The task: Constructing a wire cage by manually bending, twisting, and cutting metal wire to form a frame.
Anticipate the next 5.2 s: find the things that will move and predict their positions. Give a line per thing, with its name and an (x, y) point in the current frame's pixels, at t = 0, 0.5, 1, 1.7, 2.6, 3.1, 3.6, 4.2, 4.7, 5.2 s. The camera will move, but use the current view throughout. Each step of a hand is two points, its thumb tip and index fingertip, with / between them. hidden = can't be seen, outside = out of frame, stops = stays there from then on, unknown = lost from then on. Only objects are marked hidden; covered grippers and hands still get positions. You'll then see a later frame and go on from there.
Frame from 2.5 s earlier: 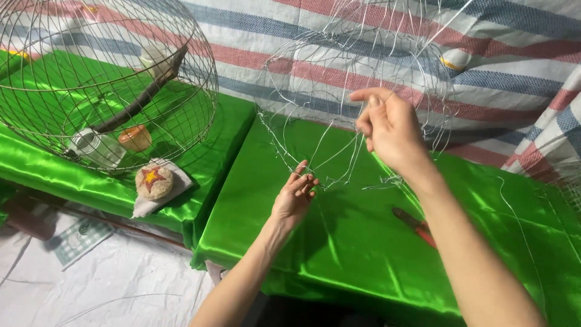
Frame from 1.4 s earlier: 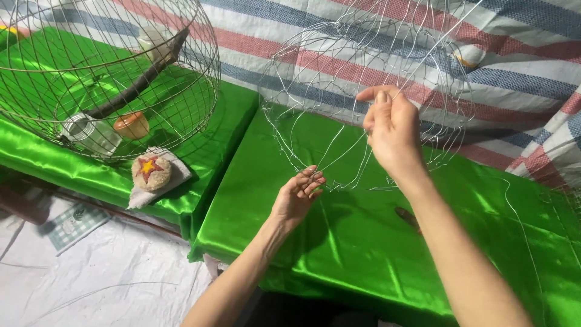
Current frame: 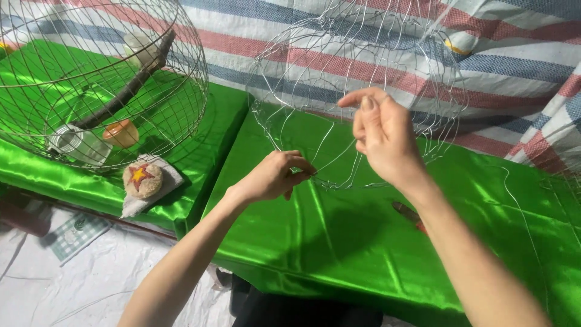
unfinished silver wire cage frame: (360, 86) (360, 83) (357, 93) (351, 100) (350, 100) (351, 96) (354, 81) (353, 85) (347, 90) (352, 96)
long silver wire strand: (392, 68) (399, 49) (399, 65) (375, 70) (388, 91) (408, 89) (389, 49) (389, 50) (437, 83) (439, 75)
left hand: (307, 176)/(310, 178) (315, 172)/(316, 169) (306, 193)/(306, 190) (305, 208)/(304, 204) (302, 209)/(301, 206) (301, 201)/(301, 200) (314, 177)/(315, 174) (314, 188)/(313, 186) (305, 194)/(304, 194) (310, 211)/(310, 211)
right hand: (369, 97)/(340, 102) (388, 87)/(360, 88) (362, 106)/(341, 106) (344, 129)/(334, 138) (329, 161)/(329, 163) (339, 150)/(330, 136) (364, 93)/(357, 87) (359, 99)/(351, 98) outside outside

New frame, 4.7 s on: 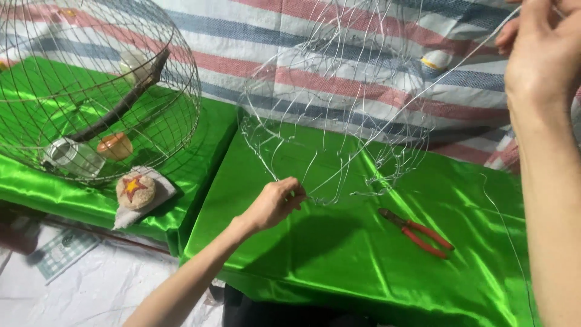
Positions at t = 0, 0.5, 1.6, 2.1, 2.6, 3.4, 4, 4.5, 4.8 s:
unfinished silver wire cage frame: (338, 102) (343, 107) (350, 92) (345, 93) (348, 99) (351, 99) (349, 99) (352, 98) (352, 94)
long silver wire strand: (418, 95) (418, 89) hidden hidden (402, 108) (377, 126) (367, 119) (346, 134) (339, 148)
left hand: (301, 199)/(300, 199) (306, 215)/(305, 214) (320, 180)/(322, 181) (323, 183)/(323, 181) (320, 195)/(324, 194) (321, 197)/(325, 196) (322, 194)/(326, 192) (322, 198)/(327, 196) (327, 195)/(330, 193)
right hand: outside/(520, 2) outside unknown

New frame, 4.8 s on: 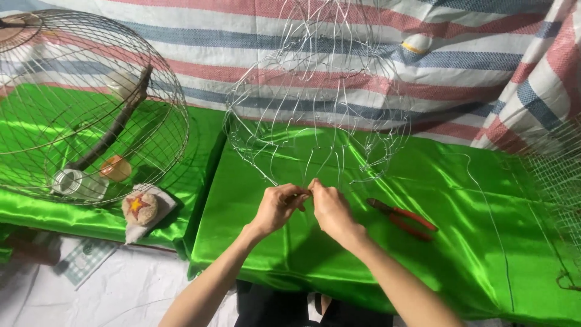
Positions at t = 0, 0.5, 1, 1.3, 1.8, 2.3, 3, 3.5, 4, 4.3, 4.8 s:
unfinished silver wire cage frame: (318, 98) (313, 95) (316, 92) (318, 90) (315, 91) stops
long silver wire strand: (314, 150) (309, 151) (315, 152) (315, 169) (312, 203) (299, 223) (326, 266) (326, 255) (335, 244) (336, 259) (358, 257)
left hand: (305, 198)/(308, 195) (306, 183)/(307, 181) (308, 177)/(309, 175) (310, 179)/(311, 177) (311, 180)/(312, 180) (311, 178)/(313, 178) (311, 170)/(314, 170) stops
right hand: (320, 199)/(313, 189) (313, 220)/(322, 205) (308, 195)/(306, 197) (303, 194)/(298, 199) (311, 221)/(309, 221) (299, 234)/(300, 222) (350, 297)/(339, 280) (328, 196)/(333, 159) (323, 175)/(326, 135) (328, 172)/(331, 136) (326, 165)/(322, 145)

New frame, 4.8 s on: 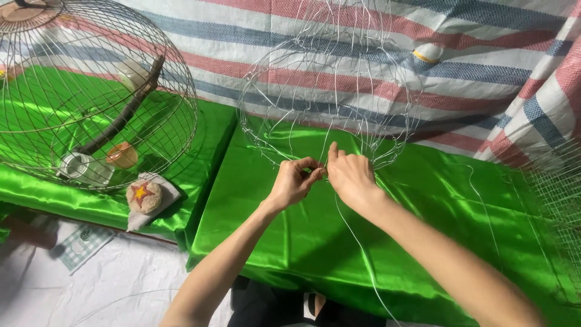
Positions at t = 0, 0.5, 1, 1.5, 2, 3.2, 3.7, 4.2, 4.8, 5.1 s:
unfinished silver wire cage frame: (331, 88) (330, 88) (331, 92) (332, 92) (330, 92) (331, 96) (333, 97) (333, 103) (331, 110) (335, 110)
long silver wire strand: (365, 256) (377, 258) (398, 241) (430, 225) (422, 247) (423, 159) (427, 141) (419, 161) (405, 224) (407, 225)
left hand: (323, 171)/(324, 170) (324, 171)/(325, 170) (323, 178)/(324, 176) (321, 184)/(325, 178) (320, 183)/(323, 177) (306, 191)/(312, 179) (310, 183)/(311, 178) (302, 194)/(311, 192) (307, 201)/(313, 197) (310, 196)/(316, 199)
right hand: (338, 164)/(335, 144) (334, 169)/(331, 151) (334, 178)/(335, 179) (337, 178)/(335, 183) (334, 203)/(333, 164) (334, 203)/(325, 176) (330, 201)/(326, 173) (322, 215)/(317, 190) (313, 223)/(317, 203) (315, 215)/(318, 202)

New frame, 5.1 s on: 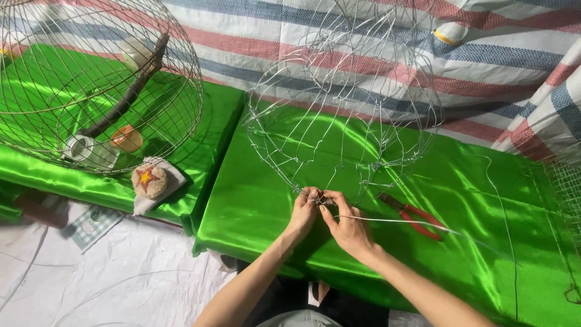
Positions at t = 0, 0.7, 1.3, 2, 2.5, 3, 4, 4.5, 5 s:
unfinished silver wire cage frame: (346, 98) (346, 99) (347, 102) (348, 103) (347, 103) (346, 102) (345, 68) stops
long silver wire strand: (418, 223) (417, 233) (417, 227) (417, 205) (412, 219) (415, 223) (433, 90) (417, 84) (394, 98)
left hand: (317, 189)/(323, 191) (314, 186)/(324, 189) (321, 192)/(323, 185) (319, 194)/(322, 186) (315, 190)/(323, 186) (313, 187)/(321, 185) (325, 156)/(338, 160) (325, 155)/(335, 162) (319, 154)/(334, 159)
right hand: (321, 209)/(325, 196) (324, 207)/(325, 195) (325, 208)/(321, 196) (326, 207)/(320, 196) (321, 209)/(319, 199) (320, 207)/(319, 194) (346, 150)/(342, 147) stops

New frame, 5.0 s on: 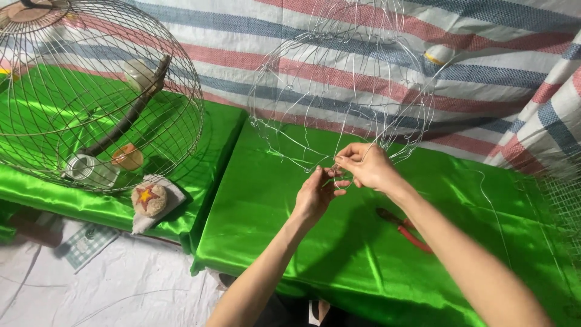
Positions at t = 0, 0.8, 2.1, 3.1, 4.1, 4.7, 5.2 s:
unfinished silver wire cage frame: (341, 86) (342, 86) (348, 89) (347, 92) (343, 89) (344, 98) (342, 91)
long silver wire strand: (390, 114) (389, 114) (433, 139) (486, 78) (423, 57) (407, 69) (388, 64)
left hand: (318, 167)/(333, 172) (316, 166)/(330, 170) (322, 171)/(335, 175) (321, 169)/(327, 183) (312, 182)/(325, 187) (310, 185)/(323, 190) (313, 180)/(327, 180)
right hand: (342, 160)/(339, 159) (342, 156)/(339, 159) (360, 158)/(343, 147) (384, 93)/(366, 98) (362, 90)/(355, 110) (346, 110)/(346, 134) (349, 100)/(347, 116)

